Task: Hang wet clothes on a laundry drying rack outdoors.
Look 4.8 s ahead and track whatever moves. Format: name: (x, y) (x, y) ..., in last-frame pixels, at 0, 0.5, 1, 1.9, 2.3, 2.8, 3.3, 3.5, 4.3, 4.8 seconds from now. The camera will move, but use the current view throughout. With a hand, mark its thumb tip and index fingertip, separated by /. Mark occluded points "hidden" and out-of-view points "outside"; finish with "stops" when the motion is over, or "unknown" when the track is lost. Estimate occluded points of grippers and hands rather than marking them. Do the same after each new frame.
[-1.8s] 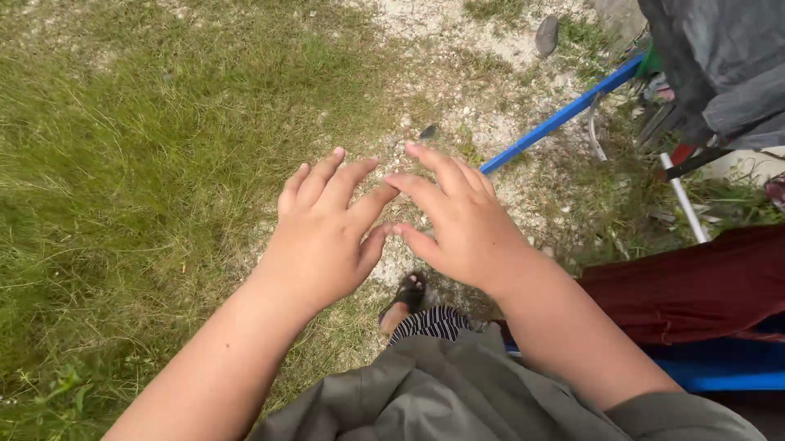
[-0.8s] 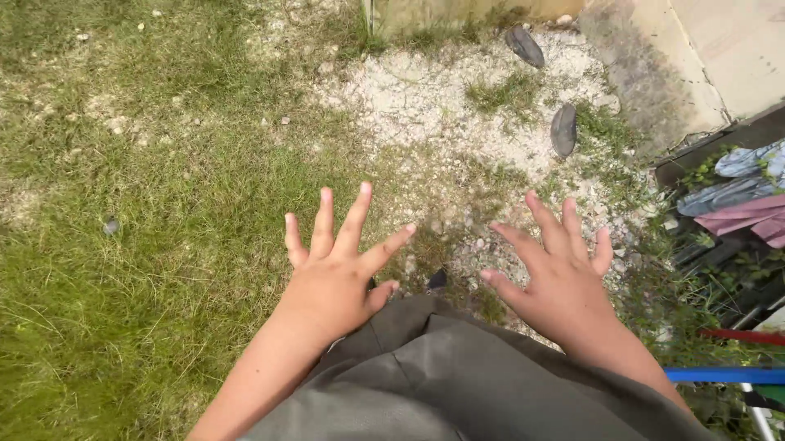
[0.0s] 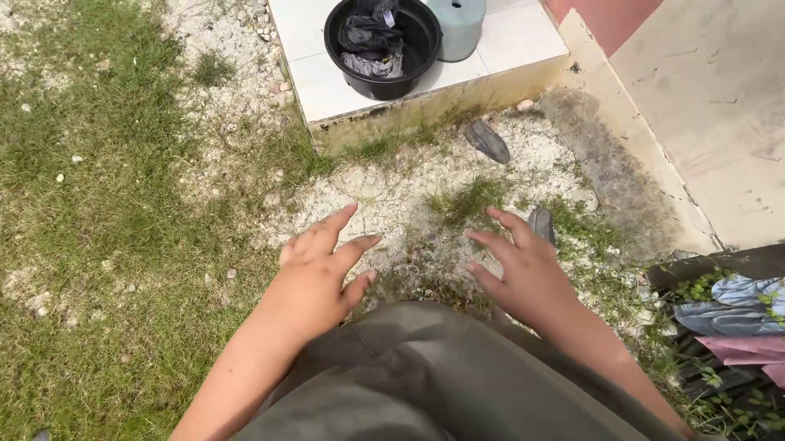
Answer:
dark grey satin shorts: (368, 37) (368, 37) (368, 37) (421, 53) (405, 43) outside outside outside outside (747, 367)
left hand: (365, 276)/(371, 238) (349, 93)/(352, 71) (358, 31)/(361, 16) (357, 31)/(358, 23) (363, 32)/(363, 25) outside outside outside outside outside
right hand: (471, 268)/(471, 234) (426, 94)/(429, 76) (379, 64)/(381, 52) (435, 40)/(437, 41) (409, 25)/(409, 21) outside outside (582, 1)/(617, 18) (700, 302)/(717, 309) outside

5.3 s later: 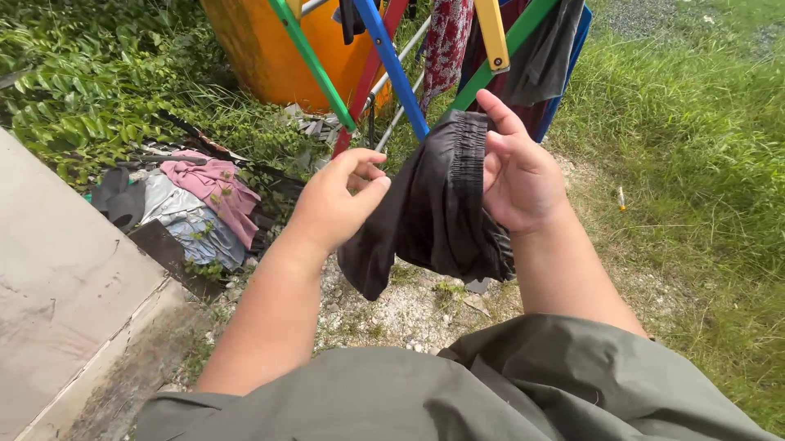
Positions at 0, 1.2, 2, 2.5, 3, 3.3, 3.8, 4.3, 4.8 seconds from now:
dark grey satin shorts: (435, 208) (418, 265) (466, 246) (438, 245) (398, 219) (373, 198) (275, 147) (251, 87) (282, 26)
left hand: (385, 186)/(381, 160) (367, 201)/(360, 220) (446, 256)/(442, 216) (386, 188)/(437, 191) (213, 168)/(203, 165) (334, 160)/(336, 110) (282, 99)/(301, 96) outside (225, 13)/outside
right hand: (499, 137)/(485, 92) (482, 177)/(432, 182) (498, 182)/(479, 160) (497, 166)/(466, 178) (505, 130)/(494, 132) (358, 159)/(347, 151) (312, 143)/(295, 144) (307, 149)/(312, 141) (347, 9)/(353, 3)

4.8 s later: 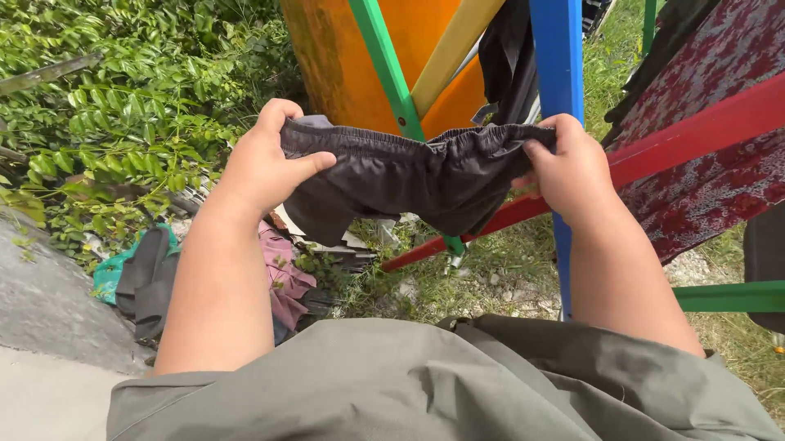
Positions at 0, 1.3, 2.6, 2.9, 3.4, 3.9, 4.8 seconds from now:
dark grey satin shorts: (411, 178) (443, 64) (445, 66) (452, 109) (449, 78) (453, 119) (456, 112)
left hand: (327, 160)/(301, 123) (442, 43)/(449, 41) (417, 82)/(420, 81) (412, 84)/(404, 99) (408, 102)/(416, 104) (481, 57)/(489, 48) (482, 51)/(493, 41)
right hand: (523, 156)/(534, 144) (475, 11)/outside (480, 58)/(486, 59) (498, 41)/(505, 39) (492, 50)/(498, 54) (487, 40)/(488, 41) (482, 49)/(492, 52)

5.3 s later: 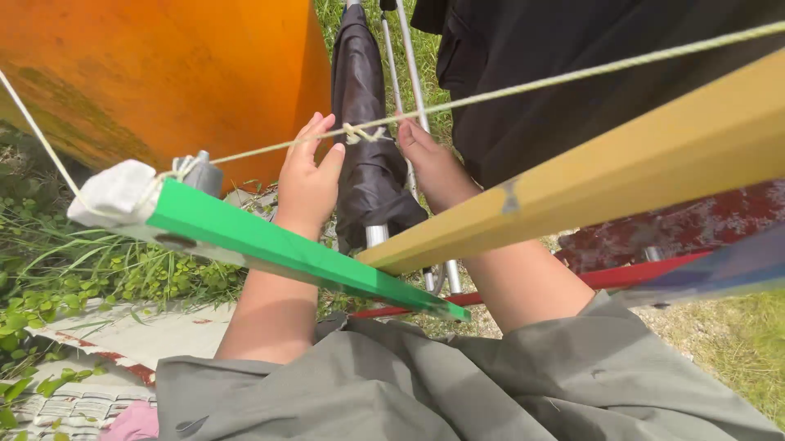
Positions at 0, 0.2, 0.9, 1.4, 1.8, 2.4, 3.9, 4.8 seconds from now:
left hand: (340, 149)/(332, 120) (297, 202)/(291, 181) outside outside outside outside unknown
right hand: (405, 129)/(399, 114) (436, 202)/(421, 179) outside outside outside outside unknown

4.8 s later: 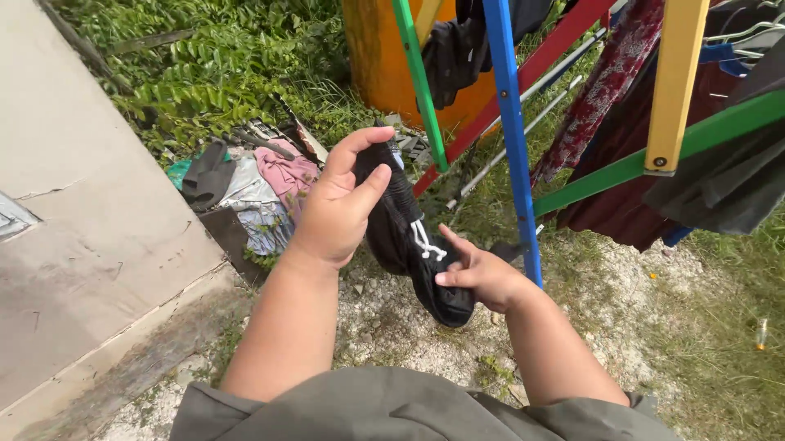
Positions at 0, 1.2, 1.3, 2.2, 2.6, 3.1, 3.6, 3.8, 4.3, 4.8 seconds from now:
black shorts with white drawstring: (411, 239) (430, 162) (433, 171) (470, 242) (494, 222) (488, 160) (480, 172) (486, 171) (491, 164) (498, 171)
left hand: (390, 173)/(387, 130) (364, 69)/(355, 55) (374, 79)/(369, 56) (448, 136)/(449, 132) (464, 126)/(469, 120) (464, 106)/(459, 111) (470, 143)/(466, 145) (466, 147)/(461, 149) (460, 147)/(457, 139) (460, 150)/(461, 148)
right hand: (441, 273)/(435, 238) (468, 125)/(475, 117) (485, 124)/(494, 110) (494, 167)/(487, 165) (507, 151)/(506, 153) (491, 92)/(482, 87) (477, 135)/(487, 130) (477, 134)/(485, 141) (486, 120)/(494, 119) (496, 118)/(497, 122)

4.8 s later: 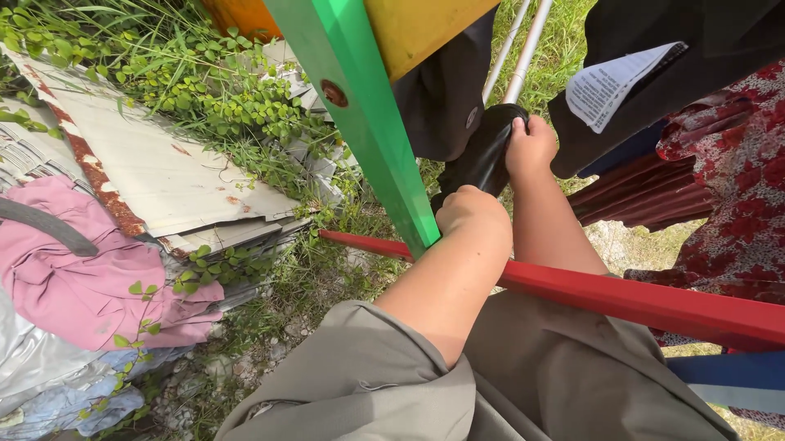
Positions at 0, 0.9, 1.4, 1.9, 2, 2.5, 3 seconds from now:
black shorts with white drawstring: (483, 153) (444, 171) (444, 171) (444, 171) (444, 171) hidden hidden
left hand: (488, 253)/(478, 230) (515, 219)/(512, 197) (554, 308)/(561, 295) outside outside outside unknown
right hand: (517, 120)/(516, 123) (517, 177)/(517, 165) (589, 326)/(583, 308) outside outside outside outside

